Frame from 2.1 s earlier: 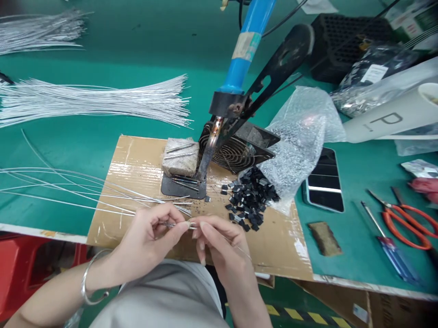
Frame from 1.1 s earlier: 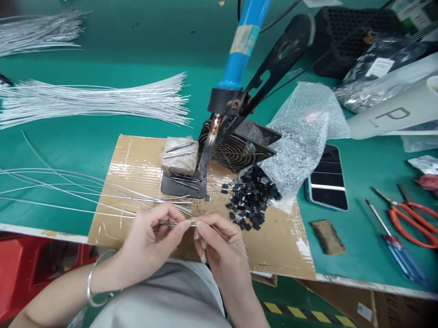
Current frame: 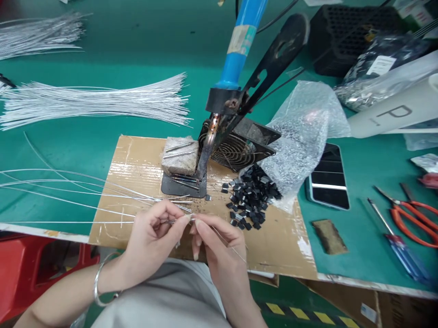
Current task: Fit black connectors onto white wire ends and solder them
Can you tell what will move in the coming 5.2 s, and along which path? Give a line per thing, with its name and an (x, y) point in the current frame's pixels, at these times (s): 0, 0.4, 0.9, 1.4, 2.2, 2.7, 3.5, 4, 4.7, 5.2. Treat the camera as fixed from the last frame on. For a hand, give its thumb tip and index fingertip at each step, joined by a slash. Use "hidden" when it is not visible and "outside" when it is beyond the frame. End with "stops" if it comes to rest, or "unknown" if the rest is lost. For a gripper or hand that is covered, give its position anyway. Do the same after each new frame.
right hand: (198, 223)/(192, 219) (199, 220)/(193, 219) (198, 219)/(193, 221) (198, 223)/(193, 223) (200, 225)/(195, 230) (198, 227)/(195, 231) (202, 227)/(195, 228) (201, 226)/(194, 226) (199, 224)/(196, 234) (199, 225)/(194, 226)

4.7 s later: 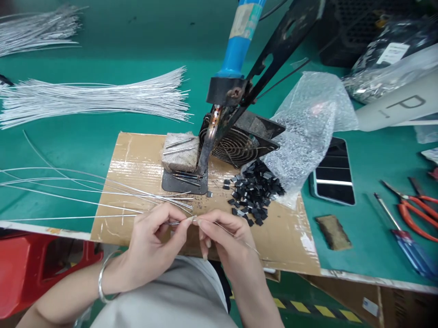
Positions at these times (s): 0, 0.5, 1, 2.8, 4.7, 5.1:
small bunch of white wires: hidden hidden hidden hidden (82, 74) (59, 196)
left hand: (184, 219)/(186, 229) (186, 217)/(184, 228) (187, 213)/(184, 225) (140, 118)/(139, 107) (127, 70)/(125, 62) (118, 191)/(132, 190)
right hand: (200, 221)/(197, 231) (200, 222)/(195, 223) (208, 219)/(196, 215) unknown

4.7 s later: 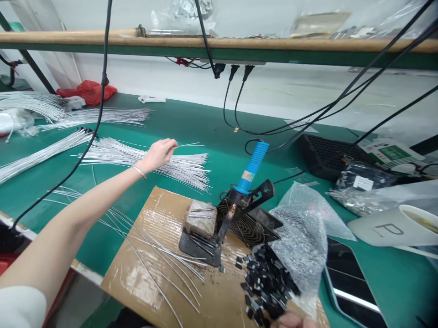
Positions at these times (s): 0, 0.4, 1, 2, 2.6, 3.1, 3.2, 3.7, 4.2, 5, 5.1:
small bunch of white wires: (152, 148) (128, 228) (132, 246) (129, 232) (139, 236) (143, 235) (143, 235) (142, 235) stops
short piece of thin solder wire: hidden hidden outside outside outside (245, 317) (245, 317) (247, 315) (242, 315) (244, 322) (245, 322)
left hand: (178, 152)/(178, 147) (162, 237)/(172, 240) (171, 281)/(180, 287) (199, 310)/(209, 315) (209, 284)/(203, 295) (210, 282)/(203, 293) (210, 283)/(203, 294) (211, 288)/(202, 298) (208, 283)/(202, 296) (208, 280)/(202, 289) (208, 282)/(202, 291)

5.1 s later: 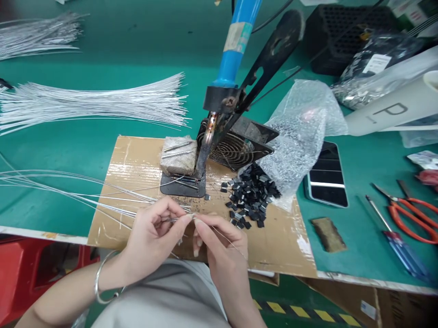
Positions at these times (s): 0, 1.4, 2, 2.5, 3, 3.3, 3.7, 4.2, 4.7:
small bunch of white wires: (94, 202) (94, 203) (94, 203) (93, 204) (94, 204) (94, 205) (94, 206) (98, 205) (105, 206)
short piece of thin solder wire: (227, 240) (226, 236) (223, 237) (226, 240) (222, 236) (224, 236) (222, 237) (272, 236) (270, 230)
left hand: (189, 217)/(184, 225) (186, 215)/(184, 224) (186, 216)/(184, 224) (186, 212)/(184, 221) (186, 215)/(184, 223) (186, 215)/(184, 223) (186, 215)/(185, 222) (187, 219)/(192, 223) (160, 259)/(165, 211)
right hand: (197, 223)/(193, 222) (199, 220)/(194, 220) (199, 218)/(194, 221) (202, 219)/(193, 216) (196, 217)/(190, 219) (197, 217)/(193, 220) (196, 218)/(191, 219) (305, 230)/(255, 219) (311, 232)/(255, 229)

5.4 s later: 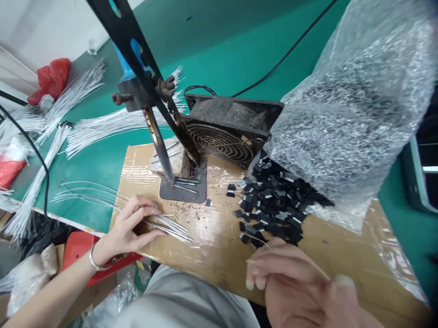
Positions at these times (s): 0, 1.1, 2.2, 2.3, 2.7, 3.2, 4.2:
small bunch of white wires: (113, 204) (101, 202) hidden hidden hidden hidden hidden
small bunch of white wires: hidden hidden hidden hidden hidden (104, 128) (102, 213)
short piece of thin solder wire: (268, 246) hidden (269, 271) (267, 269) (265, 262) (271, 260) (217, 269)
left hand: (161, 230)/(160, 213) (158, 229)/(162, 226) (144, 216)/(145, 215) (133, 192)/(136, 192) (143, 132)/(150, 136) (122, 120)/(128, 114) (149, 232)/(152, 226)
right hand: (333, 270)/(258, 271) (351, 289)/(253, 263) (304, 265)/(245, 252) (301, 265)/(245, 253) (296, 260)/(246, 248) (293, 255)/(250, 247) (187, 239)/(193, 267)

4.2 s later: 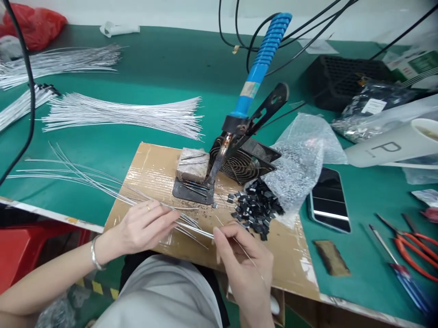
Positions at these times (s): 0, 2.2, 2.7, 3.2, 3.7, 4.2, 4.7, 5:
small bunch of white wires: (125, 199) (128, 198) (122, 196) (126, 191) stops
short piece of thin solder wire: (241, 247) hidden hidden (231, 234) (233, 235) (234, 234) (234, 235) (231, 235)
left hand: (175, 222)/(181, 216) (201, 217)/(203, 219) (201, 217)/(200, 223) (201, 216)/(197, 224) (201, 219)/(195, 227) (201, 219)/(194, 228) (199, 218)/(195, 228) (198, 217)/(196, 228)

